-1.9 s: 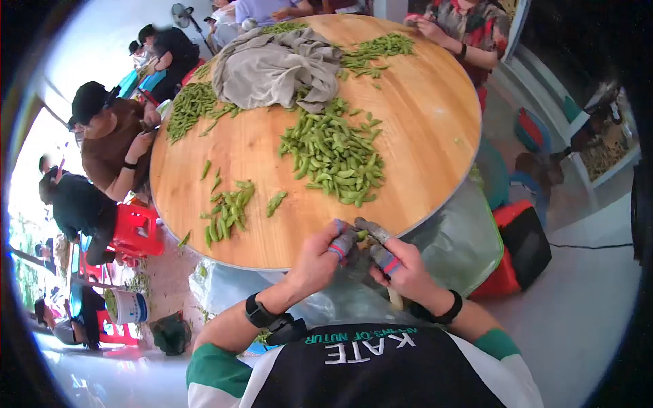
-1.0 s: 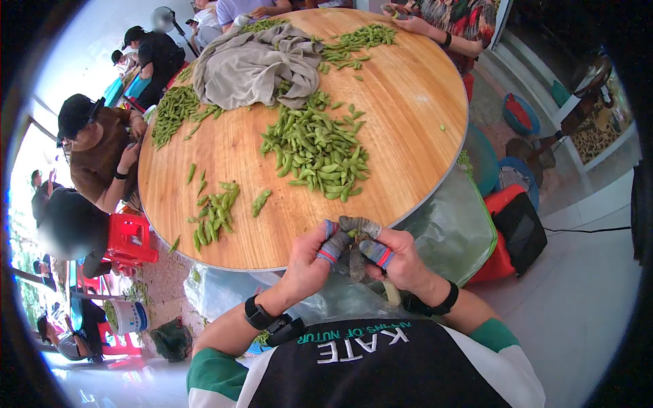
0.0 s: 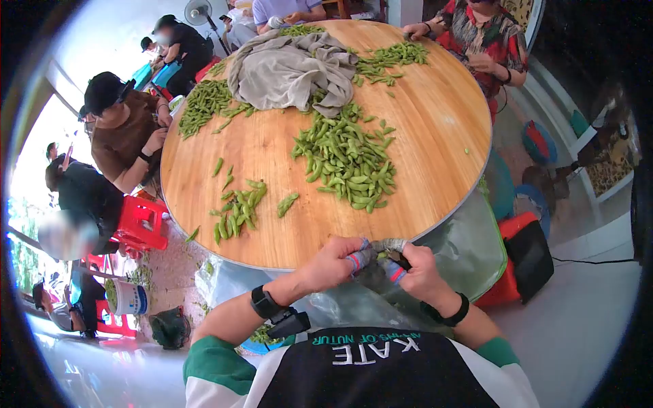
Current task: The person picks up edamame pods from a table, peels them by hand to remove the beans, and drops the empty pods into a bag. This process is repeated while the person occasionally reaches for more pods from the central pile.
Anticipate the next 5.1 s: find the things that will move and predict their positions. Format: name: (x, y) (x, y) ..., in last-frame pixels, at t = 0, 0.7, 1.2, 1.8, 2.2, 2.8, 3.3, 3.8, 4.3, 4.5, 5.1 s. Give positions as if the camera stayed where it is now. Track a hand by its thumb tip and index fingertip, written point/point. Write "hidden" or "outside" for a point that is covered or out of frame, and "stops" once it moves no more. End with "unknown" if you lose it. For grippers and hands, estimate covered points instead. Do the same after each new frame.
bunch of empty edamame shells: (238, 209) (238, 209) (214, 199) hidden hidden hidden hidden hidden hidden hidden hidden
large pile of edamame pods: (346, 157) (346, 157) (346, 157) (346, 157) (346, 157) (336, 148) (328, 158) (329, 150) stops
left hand: (365, 258)/(374, 262) (354, 260)/(360, 254) (232, 208)/(231, 200) (210, 182)/(209, 172) (201, 203)/(200, 203) (360, 202)/(371, 184) (289, 179)/(293, 171) (337, 178)/(338, 172) (359, 192)/(361, 184) (358, 190)/(361, 181) (381, 241)/(383, 228)
right hand: (384, 266)/(379, 244) (394, 266)/(387, 254) (400, 252)/(383, 245) (426, 227)/(404, 237) (415, 240)/(395, 244) (413, 247)/(392, 251) (396, 261)/(375, 261) (383, 269)/(367, 271) (387, 266)/(371, 265) (393, 261)/(373, 259) (411, 241)/(389, 234)

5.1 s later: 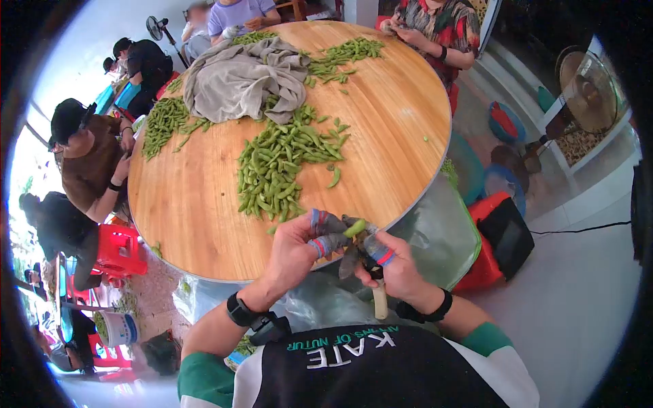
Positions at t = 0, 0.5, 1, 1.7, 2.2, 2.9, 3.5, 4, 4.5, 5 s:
small knife with cream handle: (380, 292) (381, 295) (382, 300) (380, 290) hidden hidden (376, 306) (373, 294) (378, 298) (379, 300)
green edamame pod: (355, 227) (350, 234) (350, 245) (343, 233) (342, 259) (249, 253) (183, 246) stops
left hand: (341, 241)/(341, 227) (335, 250)/(337, 237) (331, 253)/(327, 237) (329, 243)/(333, 240) (327, 276)/(333, 268) (233, 239)/(237, 227) (284, 194)/(282, 186) (318, 233)/(323, 227) (332, 245)/(340, 240) (336, 248)/(340, 245)
right hand: (372, 237)/(350, 233) (368, 245)/(346, 239) (367, 240)/(344, 253) (356, 245)/(342, 241) (350, 268)/(345, 246) (348, 271)/(340, 258) (354, 259)/(335, 258) (360, 244)/(338, 234) (365, 248)/(343, 234) (363, 253)/(342, 236)

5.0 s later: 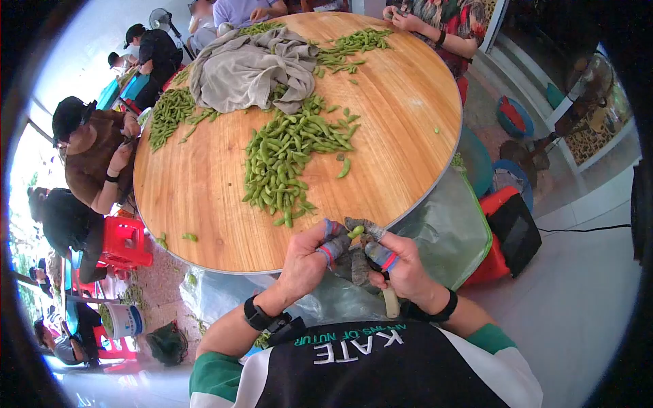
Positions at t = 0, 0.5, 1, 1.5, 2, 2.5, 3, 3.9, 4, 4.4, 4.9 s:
green edamame pod: (356, 233) (359, 232) (355, 230) (351, 255) hidden hidden hidden hidden hidden hidden hidden
curved green edamame pod: (345, 168) (345, 168) (345, 168) (345, 168) (345, 168) (351, 173) (347, 196) (363, 223) (363, 224) (358, 229) (355, 228)
left hand: (345, 240)/(350, 237) (343, 239)/(348, 235) (341, 251)/(346, 236) (334, 271)/(344, 258) (225, 250)/(229, 242) (344, 177)/(342, 167) (337, 203)/(338, 190) (350, 227)/(354, 223) (349, 227)/(355, 224) (351, 237)/(353, 228) (347, 240)/(347, 230)
right hand: (373, 245)/(353, 228) (375, 238)/(358, 241) (366, 245)/(354, 233) (361, 264)/(357, 243) (367, 270)/(354, 254) (387, 234)/(363, 230) (389, 230)/(369, 217) (381, 240)/(360, 222) (380, 239)/(361, 224) (383, 229)/(362, 233) (374, 232)/(357, 239)

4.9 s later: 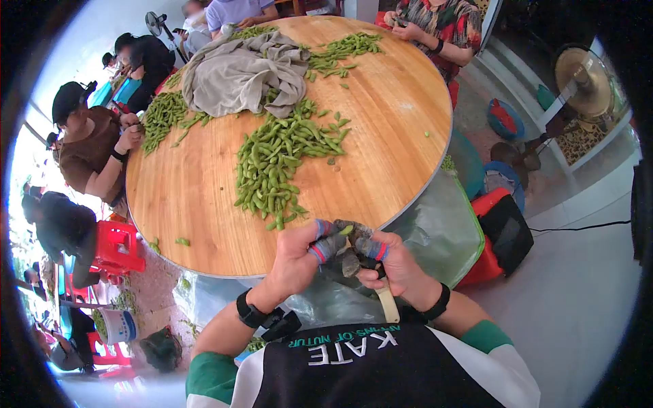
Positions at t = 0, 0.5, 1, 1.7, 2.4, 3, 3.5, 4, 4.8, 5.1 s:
small knife with cream handle: (386, 296) (383, 289) hidden hidden (375, 279) hidden hidden hidden (379, 298) (381, 300)
curved green edamame pod: (346, 232) (345, 230) (342, 243) (330, 232) (344, 245) (347, 254) (326, 272) (329, 262) hidden hidden
left hand: (338, 243)/(338, 234) (331, 231)/(338, 233) (337, 249)/(340, 245) (328, 246)/(329, 237) (336, 256)/(341, 253) (329, 272)/(339, 262) (313, 286)/(325, 276) (321, 270)/(320, 248) (260, 239)/(271, 226) (272, 225)/(280, 215)
right hand: (365, 235)/(349, 242) (359, 245)/(344, 236) (447, 132)/(450, 122) (357, 238)/(355, 228) (349, 252)/(347, 247) (347, 264)/(348, 244) (351, 284)/(349, 272) (334, 276)/(339, 257) (361, 245)/(350, 255) (371, 245)/(351, 256)

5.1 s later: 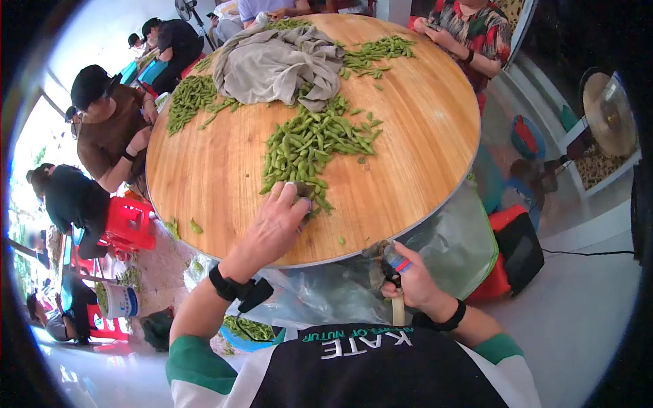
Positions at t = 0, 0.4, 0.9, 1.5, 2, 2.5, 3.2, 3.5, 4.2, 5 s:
small knife with cream handle: (398, 303) (394, 295) (396, 296) (397, 301) (395, 293) (388, 293) hidden hidden (393, 298) (389, 301)
green edamame pod: hidden (361, 233) (362, 237) (359, 241) (359, 258) (354, 266) (350, 278) (348, 288) (246, 219) (246, 219)
green edamame pod: hidden hidden hidden hidden hidden hidden hidden hidden (297, 215) (350, 243)
left hand: (297, 217)/(307, 208) (349, 240)/(355, 231) (350, 242)/(355, 231) (348, 253)/(348, 236) (349, 266)/(353, 263) (349, 266)/(352, 270) (351, 288)/(350, 290) (331, 295)/(333, 289) (295, 222)/(288, 213) (340, 250)/(333, 232)
right hand: (394, 247)/(374, 256) (380, 245)/(360, 226) (377, 247)/(360, 228) (377, 244)/(361, 247) (368, 259)/(359, 252) (359, 276)/(359, 257) (358, 289)/(352, 268) (360, 286)/(356, 270) (385, 248)/(366, 242) (371, 261)/(348, 249)

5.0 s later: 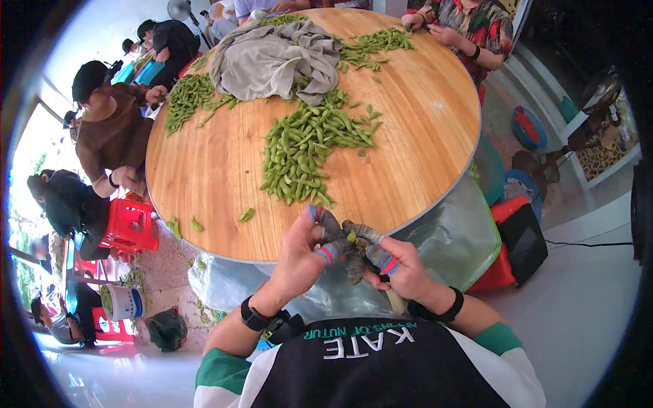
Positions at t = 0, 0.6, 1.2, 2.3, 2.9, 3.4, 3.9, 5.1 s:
small knife with cream handle: (393, 295) hidden hidden (392, 291) (395, 293) (400, 293) (396, 291) (405, 290)
green edamame pod: (352, 237) (351, 249) hidden (201, 243) stops
green edamame pod: hidden hidden hidden (354, 217) (358, 224) (365, 231) (363, 220) (371, 259)
left hand: (342, 244)/(334, 226) (340, 241)/(337, 223) (266, 250)/(272, 237) (338, 237)/(335, 222) (338, 247)/(345, 229) (352, 248)/(352, 228) (347, 236)/(349, 220) (363, 253)/(361, 266)
right hand: (373, 254)/(350, 243) (369, 260)/(354, 235) (370, 264)/(360, 254) (380, 236)/(359, 230) (380, 236)/(361, 237) (382, 234)/(365, 237) (381, 224)/(364, 226) (370, 267)/(370, 256)

